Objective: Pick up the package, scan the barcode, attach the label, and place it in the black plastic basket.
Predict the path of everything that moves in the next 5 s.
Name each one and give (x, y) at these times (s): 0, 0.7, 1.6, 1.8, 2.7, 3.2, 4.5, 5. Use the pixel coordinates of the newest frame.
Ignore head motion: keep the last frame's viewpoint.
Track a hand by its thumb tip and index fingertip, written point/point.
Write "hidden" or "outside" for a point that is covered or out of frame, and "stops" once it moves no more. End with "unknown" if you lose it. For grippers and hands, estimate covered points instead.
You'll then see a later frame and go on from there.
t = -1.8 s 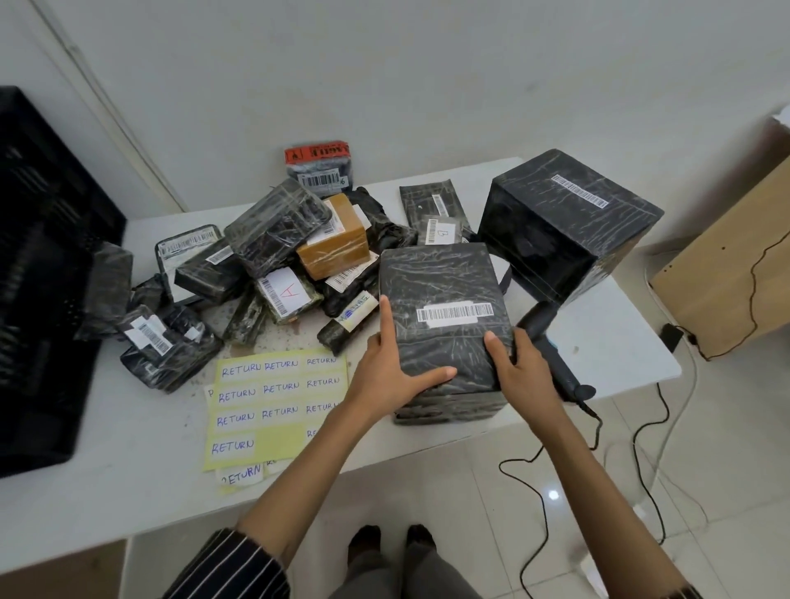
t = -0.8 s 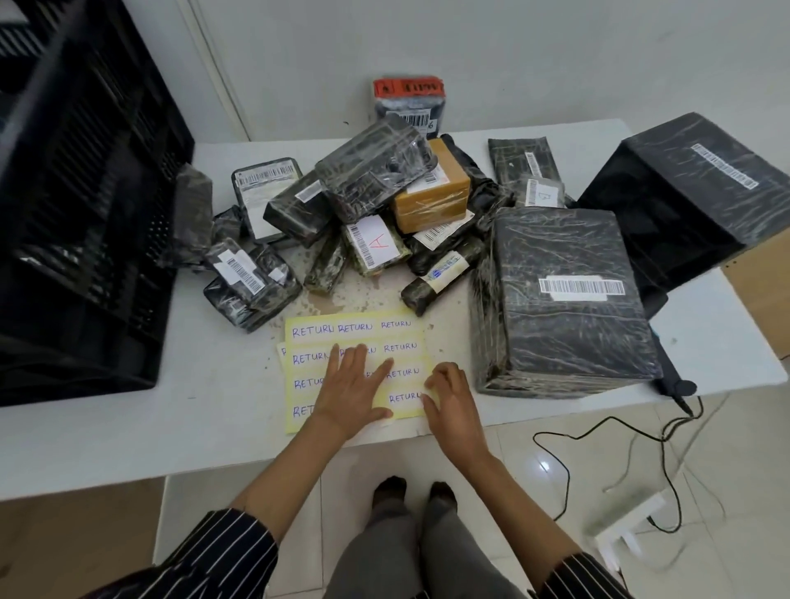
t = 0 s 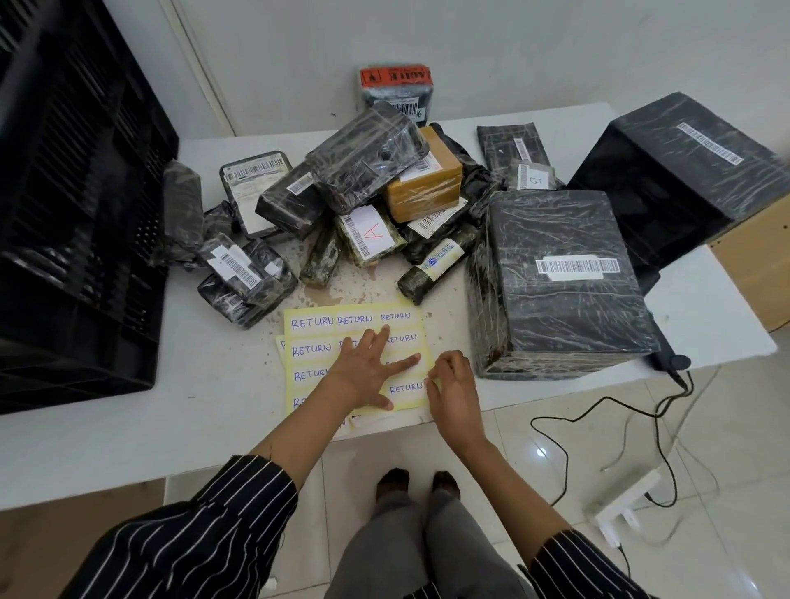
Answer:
large black wrapped box with layered barcode label: (562, 282) (562, 282) (562, 282) (562, 282) (603, 285) outside outside outside
white RETURN sticker: (405, 388) (407, 400) (581, 300) (577, 303) (608, 309) (565, 85) outside outside
left hand: (396, 399)/(419, 348) (386, 397)/(418, 347) (560, 339)/(556, 300) (552, 339)/(546, 291) (579, 329)/(534, 260) (433, 211)/(270, 13) outside outside
right hand: (434, 382)/(432, 375) (438, 396)/(426, 392) (588, 299)/(602, 292) (566, 295)/(617, 272) (632, 315)/(646, 271) (614, 146)/outside outside outside

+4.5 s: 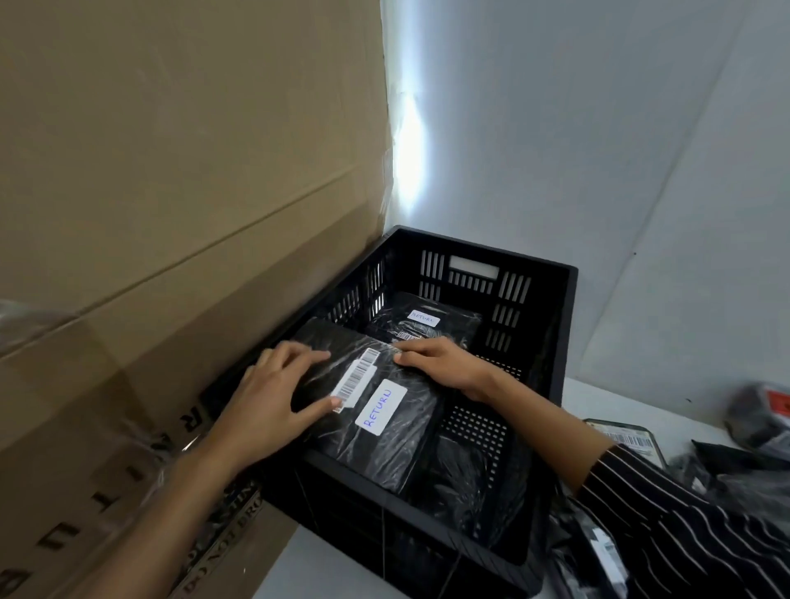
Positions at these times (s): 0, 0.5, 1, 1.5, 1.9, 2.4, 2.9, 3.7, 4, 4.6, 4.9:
large black wrapped box with layered barcode label: (364, 401) (358, 400) (372, 416) hidden hidden hidden hidden hidden hidden hidden hidden
white RETURN sticker: (381, 406) (376, 404) (413, 422) hidden hidden hidden hidden hidden hidden hidden hidden
left hand: (349, 403)/(333, 354) (343, 395)/(323, 344) (562, 418)/(556, 392) outside outside outside outside outside unknown
right hand: (396, 358)/(385, 353) (392, 362)/(400, 364) (585, 421)/(580, 418) outside outside outside unknown

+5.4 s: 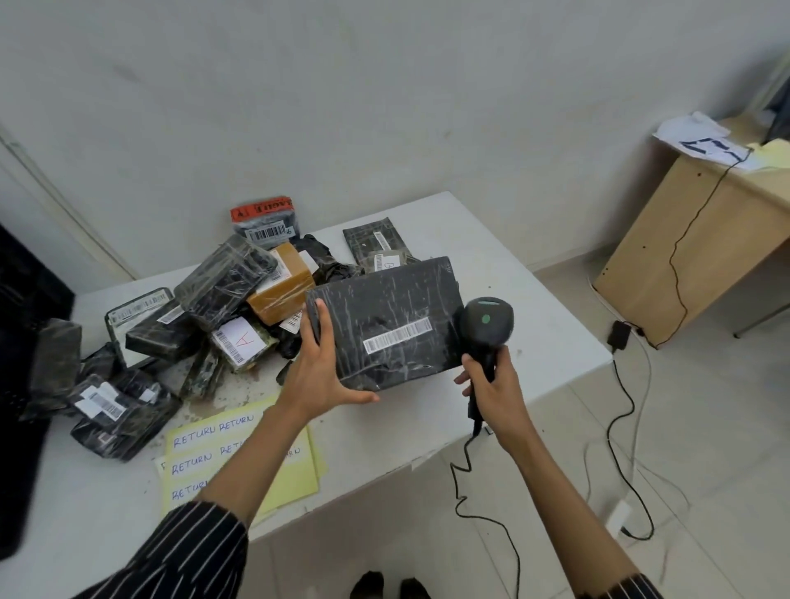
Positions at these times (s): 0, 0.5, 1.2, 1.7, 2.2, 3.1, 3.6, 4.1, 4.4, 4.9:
large black wrapped box with narrow barcode: (389, 327) (388, 325) (389, 325) (388, 324) (388, 324) (390, 324) (392, 324) (403, 350) (390, 345) (390, 341)
black handheld barcode scanner: (484, 352) (447, 398) (441, 413) (448, 418) (444, 424) (508, 336) (511, 357) stops
left hand: (389, 397)/(319, 294) (385, 393)/(322, 294) (385, 391)/(321, 292) (384, 389)/(321, 292) (383, 390)/(322, 294) (385, 388)/(321, 292) (386, 387)/(325, 291) (399, 397)/(345, 322) (364, 385)/(326, 318) (248, 509)/(230, 474)
right hand: (463, 356)/(468, 350) (422, 407)/(433, 412) (416, 429)/(428, 427) (422, 435)/(433, 434) (420, 439)/(430, 440) (495, 355)/(515, 338) (469, 323)/(464, 315) (463, 321)/(460, 331) (443, 324)/(458, 308) (305, 466)/(302, 453)

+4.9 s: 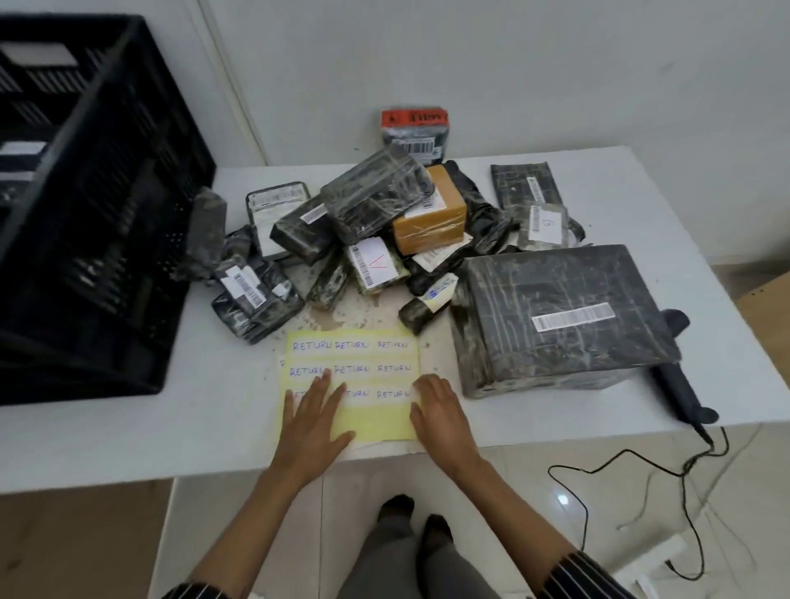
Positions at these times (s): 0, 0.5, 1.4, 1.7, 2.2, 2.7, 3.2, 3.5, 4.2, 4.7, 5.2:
large black wrapped box with narrow barcode: (562, 321) (562, 321) (562, 321) (562, 321) (562, 321) (562, 321) (562, 321) (562, 321) (570, 312) (362, 152) outside
white RETURN sticker: (393, 394) (393, 394) (393, 394) (392, 396) (401, 381) (554, 283) (552, 282) (548, 284) (567, 275) (314, 56) outside
left hand: (357, 431)/(340, 389) (395, 415)/(391, 356) (397, 417)/(389, 356) (398, 418)/(389, 356) (402, 413)/(382, 352) (515, 304)/(510, 267) (563, 325)/(534, 268) (555, 324)/(529, 284) (526, 301)/(475, 255) (216, 129)/(117, 26) outside
right hand: (415, 410)/(413, 395) (414, 393)/(417, 385) (416, 391)/(417, 388) (420, 388)/(418, 385) (429, 383)/(430, 386) (578, 279)/(583, 281) (544, 274)/(578, 252) (564, 279)/(581, 253) (651, 283)/(667, 268) (509, 98)/(530, 11) outside

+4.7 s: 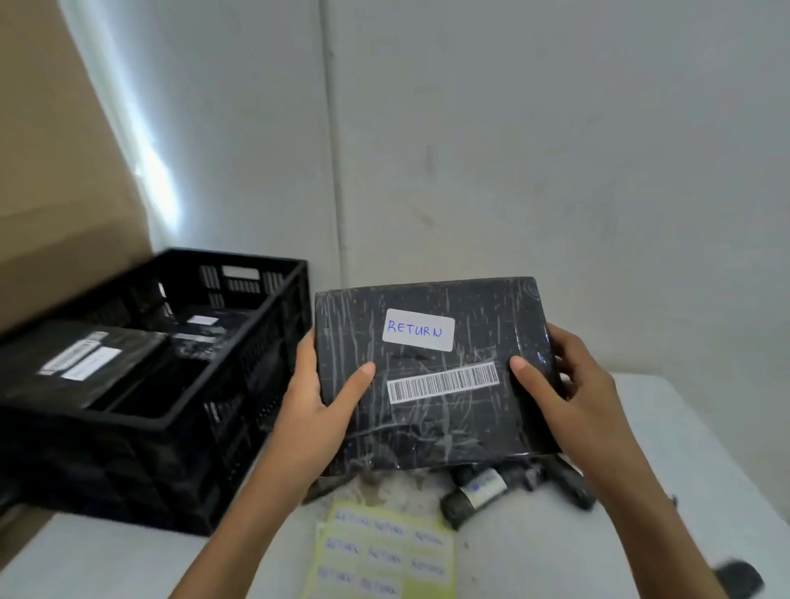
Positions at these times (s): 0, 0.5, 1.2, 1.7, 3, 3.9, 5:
large black wrapped box with narrow barcode: (434, 373) (204, 213) (181, 295) (175, 286) (157, 290) (157, 290) hidden
black handheld barcode scanner: (738, 580) hidden hidden hidden hidden hidden outside
flat package with large white shipping label: (352, 387) (352, 387) (352, 387) (352, 387) (351, 386) (352, 348) (530, 501)
white RETURN sticker: (418, 330) (190, 182) (162, 274) (146, 271) (146, 270) (146, 270) hidden
left hand: (370, 358)/(338, 310) (135, 204)/(120, 178) (143, 296)/(114, 281) (129, 279)/(131, 269) (342, 389)/(337, 382) (334, 349)/(330, 334) (506, 482)/(500, 457)
right hand: (517, 358)/(527, 319) (261, 200)/(272, 173) (203, 257)/(215, 253) (196, 271)/(218, 267) (373, 367)/(380, 361) (372, 334)/(375, 332) outside

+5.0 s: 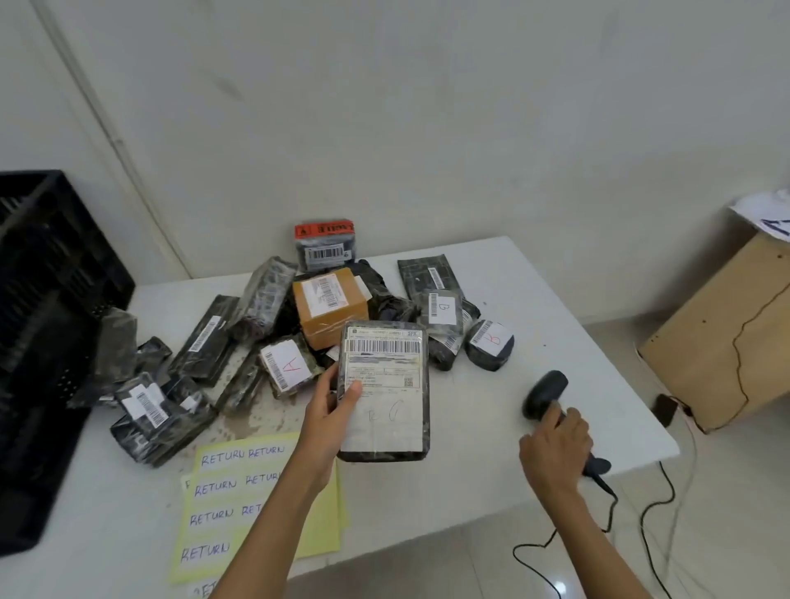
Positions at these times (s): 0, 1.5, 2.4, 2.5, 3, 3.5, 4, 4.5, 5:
black handheld barcode scanner: (558, 414) (448, 418) (514, 429) (513, 425) (520, 429) stops
flat package with large white shipping label: (384, 390) (396, 357) (412, 435) (415, 438) (408, 443) stops
white RETURN sticker: hidden hidden (308, 475) (308, 475) (308, 475) (308, 475) (308, 475) (306, 480) (333, 457)
left hand: (360, 380)/(352, 358) (375, 357)/(366, 349) (386, 424)/(388, 436) (388, 428)/(386, 442) (335, 454)/(329, 429) (311, 516)/(297, 465) (310, 505)/(301, 440) (303, 515)/(294, 454) (301, 506)/(291, 439)
right hand: (533, 464)/(550, 429) (420, 415)/(432, 435) (497, 441)/(518, 427) (492, 467)/(513, 437) (443, 445)/(451, 422) (319, 472)/(323, 453) (324, 472)/(324, 460) (328, 460)/(324, 464) (350, 462)/(352, 461)

